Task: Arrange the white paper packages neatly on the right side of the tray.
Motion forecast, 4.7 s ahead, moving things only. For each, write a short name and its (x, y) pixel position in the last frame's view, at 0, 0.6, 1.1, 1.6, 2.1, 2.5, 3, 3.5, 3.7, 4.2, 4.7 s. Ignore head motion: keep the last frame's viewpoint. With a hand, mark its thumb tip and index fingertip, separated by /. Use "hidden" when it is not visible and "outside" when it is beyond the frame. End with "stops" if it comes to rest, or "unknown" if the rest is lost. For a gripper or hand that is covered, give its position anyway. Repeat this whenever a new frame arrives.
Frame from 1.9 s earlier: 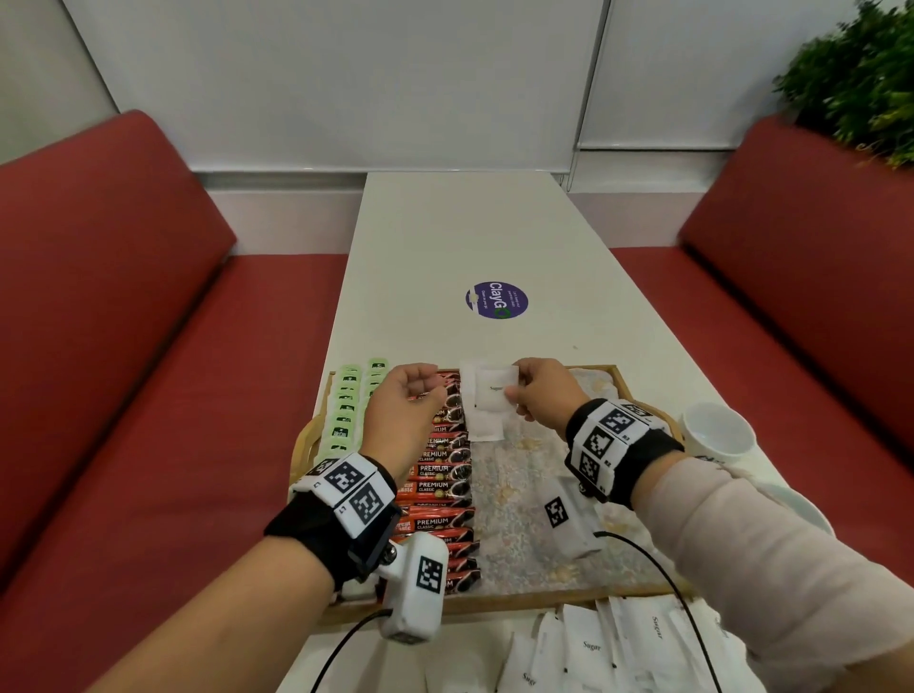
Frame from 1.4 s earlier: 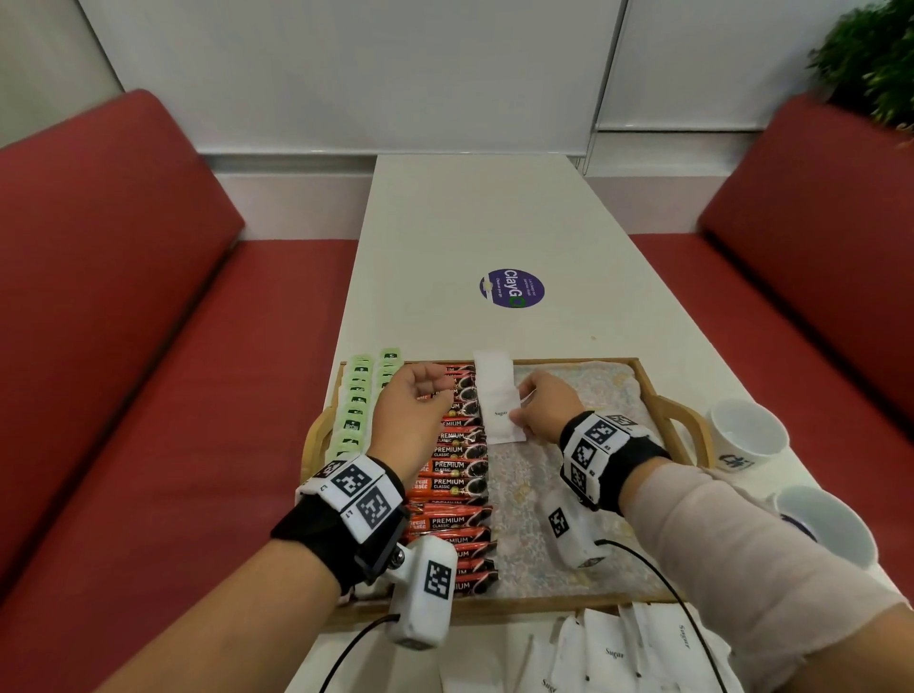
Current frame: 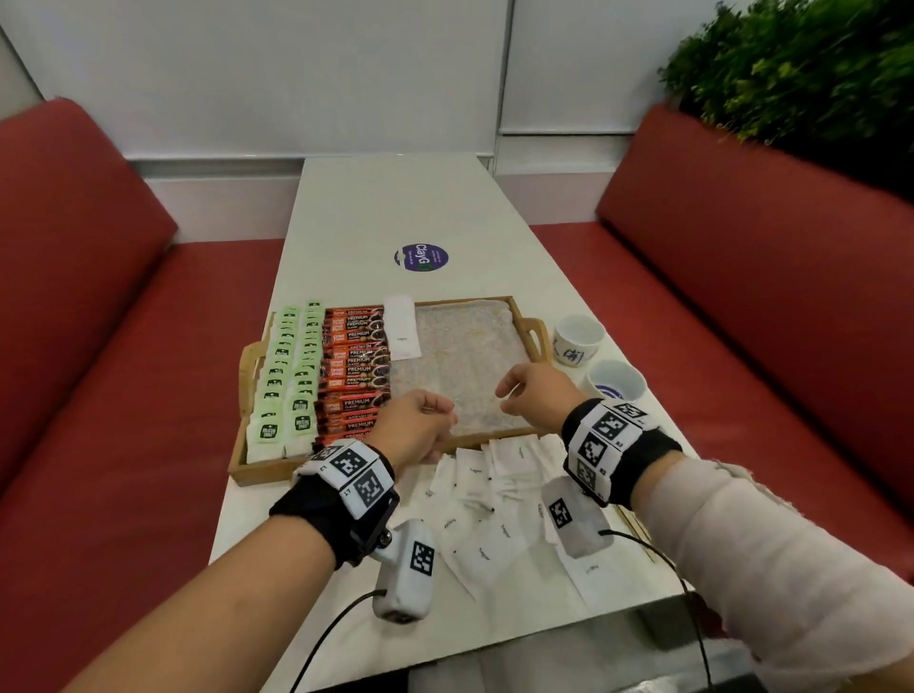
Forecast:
bunch of white sugar packets: (497, 466) (510, 471) (516, 467) (512, 468) (480, 436) (468, 405) (441, 394) (407, 345) (394, 337) (353, 319) (342, 314)
white sugar packet: hidden hidden hidden hidden hidden (481, 386) (447, 365) (414, 319) (405, 311) (406, 293) (407, 346)
left hand: (452, 419)/(450, 409) (489, 462)/(488, 461) (511, 463)/(508, 459) (508, 465)/(509, 458) (474, 432)/(471, 420) (464, 403)/(474, 393) (448, 394)/(461, 375) (419, 347)/(419, 330) (412, 340)/(409, 321) (366, 320)/(356, 308) (352, 314)/(344, 303)
right hand: (501, 401)/(497, 395) (543, 476)/(522, 444) (532, 486)/(521, 443) (517, 494)/(521, 429) (523, 413)/(528, 404) (473, 406)/(481, 378) (449, 383)/(441, 354) (407, 323)/(418, 311) (402, 311)/(411, 312) (417, 282)/(421, 293) (419, 346)/(415, 344)

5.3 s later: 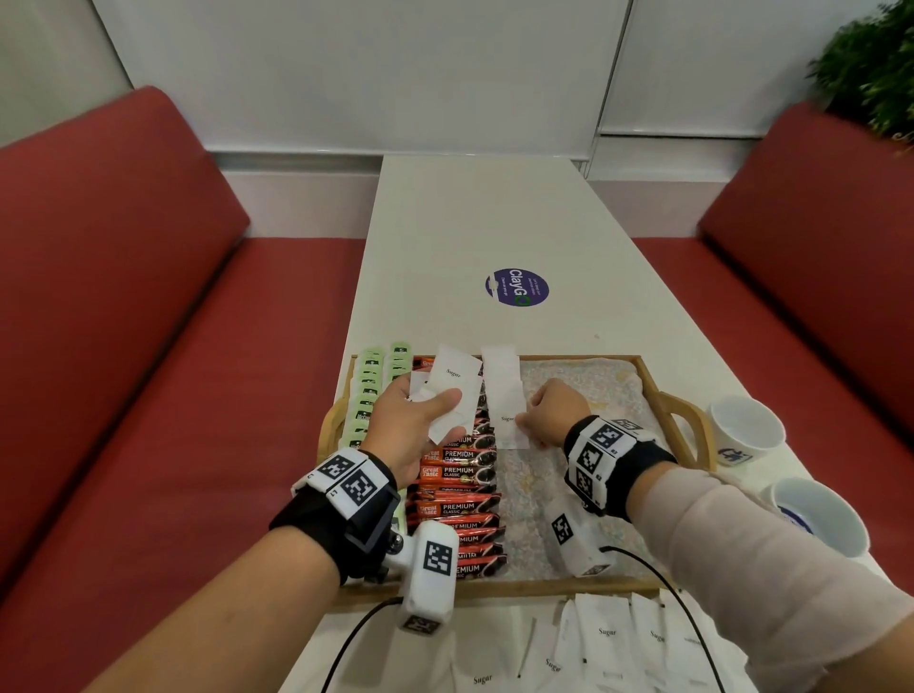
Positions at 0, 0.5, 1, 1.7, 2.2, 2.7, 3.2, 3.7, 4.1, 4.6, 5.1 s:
bunch of white sugar packets: (447, 391) (470, 409) (448, 402) (451, 399) (465, 402) (477, 414) (449, 398) (445, 395) (448, 397) (456, 404) (466, 409)
white sugar packet: (456, 376) (490, 376) (525, 409) (511, 431) (520, 443) (520, 443) (520, 443) hidden hidden hidden hidden
white sugar packet: hidden hidden hidden hidden hidden (499, 400) (521, 383) (513, 444) (513, 442) (518, 459) hidden
white sugar packet: hidden hidden hidden hidden hidden hidden hidden hidden hidden (466, 413) (483, 429)
left hand: (458, 390)/(447, 373) (489, 401)/(474, 382) (461, 394)/(446, 380) (462, 389)/(449, 373) (476, 387)/(466, 377) (486, 403)/(491, 380) (453, 395)/(447, 375) (449, 392)/(445, 374) (451, 391)/(450, 376) (448, 406)/(462, 387) (469, 402)/(474, 382)
right hand: (519, 418)/(529, 417) (497, 368)/(505, 376) (545, 403)/(534, 391) (527, 422)/(528, 409) (485, 375)/(500, 392) (505, 379)/(513, 383) (536, 379)/(540, 382) (523, 435)/(531, 429) (521, 436)/(532, 441) (474, 409)/(499, 431) (486, 437)/(516, 433)

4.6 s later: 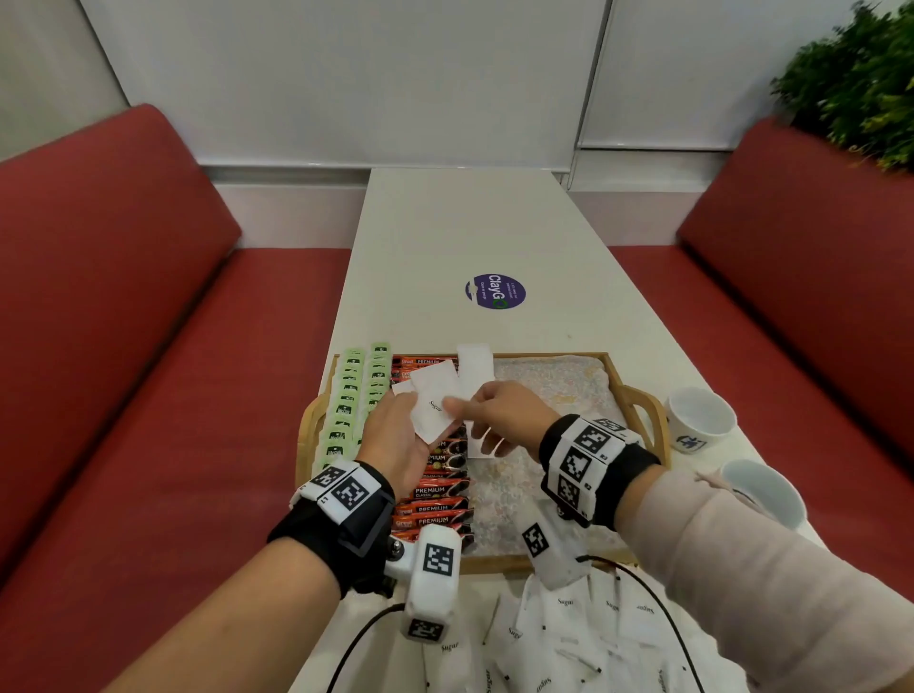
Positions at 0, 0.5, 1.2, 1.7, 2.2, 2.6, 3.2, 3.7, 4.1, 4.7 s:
white sugar packet: (437, 403) (451, 416) (495, 436) (483, 441) (487, 448) (487, 448) hidden hidden hidden hidden
white sugar packet: hidden hidden (429, 380) (428, 384) (454, 404) (498, 403) (486, 453) (488, 462) (488, 462) hidden
white sugar packet: hidden hidden hidden hidden hidden (417, 404) (411, 402) (430, 406) (480, 433) (487, 459)
left hand: (420, 397)/(433, 379) (437, 391)/(443, 374) (420, 376)/(423, 366) (421, 382)/(421, 374) (442, 395)/(437, 381) (415, 404)/(414, 383) (409, 405)/(407, 388) (425, 403)/(415, 387) (469, 422)/(457, 403) (451, 442)/(465, 437)
right hand: (443, 398)/(468, 419) (453, 423)/(480, 418) (505, 431)/(512, 422) (495, 435)/(500, 424) (461, 395)/(476, 406) (512, 405)/(520, 412) (497, 449)/(507, 449) (486, 394)/(494, 410) (495, 428)/(504, 435) (503, 457)/(512, 460)

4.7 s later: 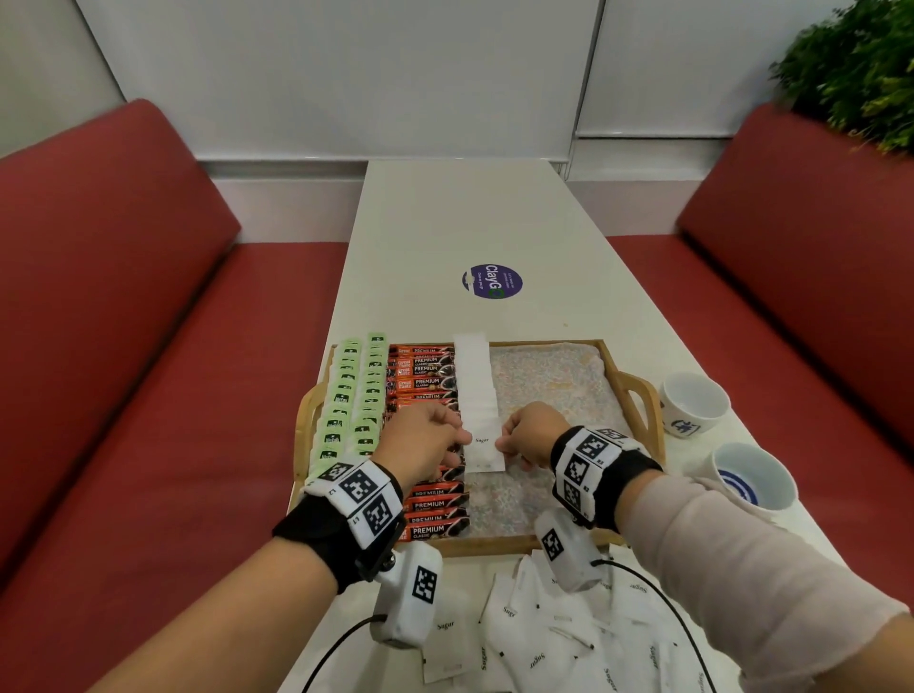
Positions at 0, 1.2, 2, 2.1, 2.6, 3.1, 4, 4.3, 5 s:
white sugar packet: (483, 444) (494, 470) (494, 470) (494, 470) (494, 470) (494, 470) (494, 470) (494, 470) hidden
bunch of white sugar packets: hidden (586, 607) (588, 612) (587, 616) (574, 605) (592, 617) (558, 565) (551, 526) (468, 480)
white sugar packet: hidden hidden hidden hidden hidden hidden hidden (550, 496) (514, 451)
left hand: (446, 427)/(460, 422) (539, 550)/(549, 558) (551, 592)/(555, 600) (549, 599)/(553, 602) (567, 585)/(558, 584) (575, 602)/(562, 593) (558, 562)/(560, 536) (561, 524)/(554, 496) (485, 488)/(476, 457)
right hand: (499, 443)/(506, 445) (615, 538)/(620, 541) (618, 638)/(611, 575) (612, 647)/(606, 578) (588, 670)/(582, 609) (631, 666)/(618, 624) (575, 545)/(586, 550) (571, 503)/(582, 507) (524, 448)/(529, 475)

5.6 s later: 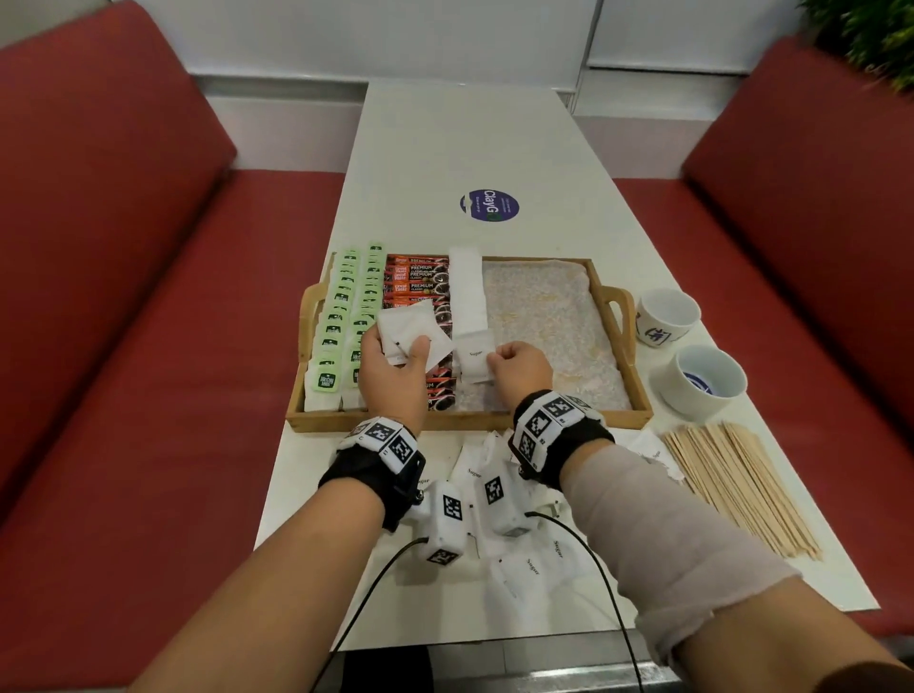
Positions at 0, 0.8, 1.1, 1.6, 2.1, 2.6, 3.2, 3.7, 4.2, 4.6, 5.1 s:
bunch of white sugar packets: (413, 333) (420, 338) (431, 342) (419, 340) (418, 338) (423, 340) (423, 341) (415, 334) (417, 336) (420, 329) hidden
white sugar packet: hidden hidden hidden (486, 330) (473, 366) (470, 364) (470, 364) hidden hidden hidden hidden
white sugar packet: hidden hidden hidden (490, 338) (476, 360) (471, 325) (479, 328) (474, 369) (471, 369) (471, 379) hidden
white sugar packet: hidden hidden hidden hidden hidden hidden hidden hidden hidden (446, 329) (473, 365)
left hand: (422, 337)/(393, 320) (435, 345)/(396, 322) (447, 351)/(409, 324) (410, 336)/(407, 325) (403, 336)/(402, 325) (409, 338)/(405, 326) (408, 341)/(390, 311) (402, 333)/(388, 315) (401, 349)/(398, 320) (420, 335)/(414, 318) (394, 335)/(403, 321)
right hand: (492, 353)/(488, 359) (489, 347)/(497, 354) (472, 342)/(470, 358) (501, 342)/(503, 347) (485, 369)/(486, 365) (493, 309)/(484, 304) (488, 340)/(506, 318) (481, 367)/(489, 352) (476, 346)/(491, 339) (457, 342)/(462, 352) (490, 373)/(491, 368)

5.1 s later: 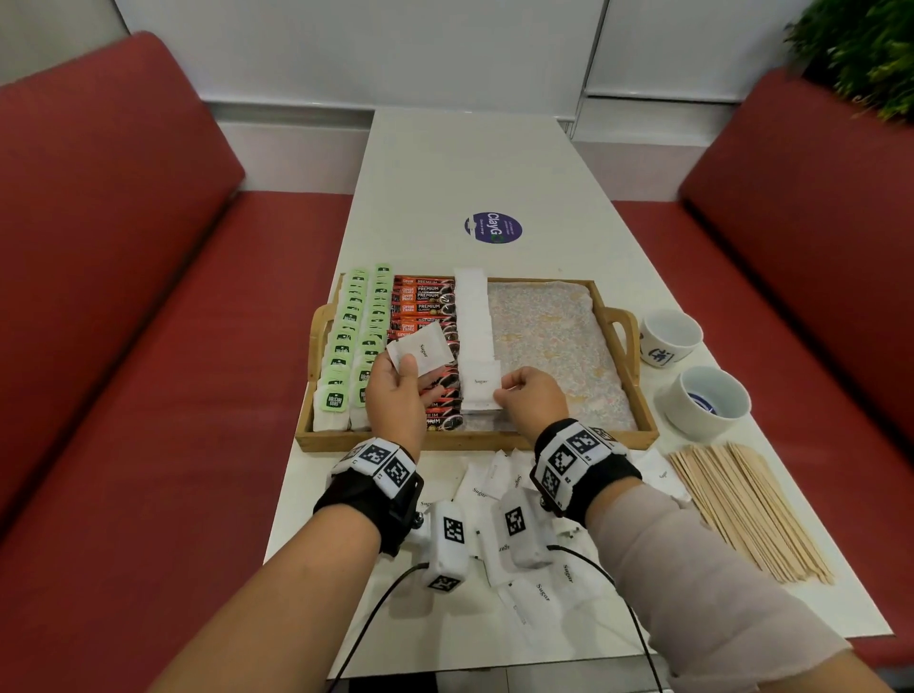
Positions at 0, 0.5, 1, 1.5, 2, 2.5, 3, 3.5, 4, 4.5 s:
white sugar packet: (480, 384) (480, 400) (480, 405) (480, 405) hidden hidden hidden hidden hidden hidden
white sugar packet: (421, 350) (422, 351) (445, 351) (487, 373) (481, 407) stops
left hand: (404, 355)/(412, 341) (406, 355)/(413, 342) (427, 348)/(433, 345) (456, 380)/(452, 367) (467, 406)/(459, 381) (476, 407)/(472, 390) (481, 455)/(473, 462) (499, 491)/(469, 477) (497, 482)/(496, 457) (483, 471)/(486, 444)
right hand: (497, 392)/(498, 388) (502, 405)/(504, 389) (470, 362)/(479, 358) (501, 364)/(502, 360) (488, 397)/(494, 392) (501, 386)/(511, 382) (529, 496)/(525, 453) (521, 519)/(513, 467) (532, 511)/(521, 460) (535, 548)/(537, 458)

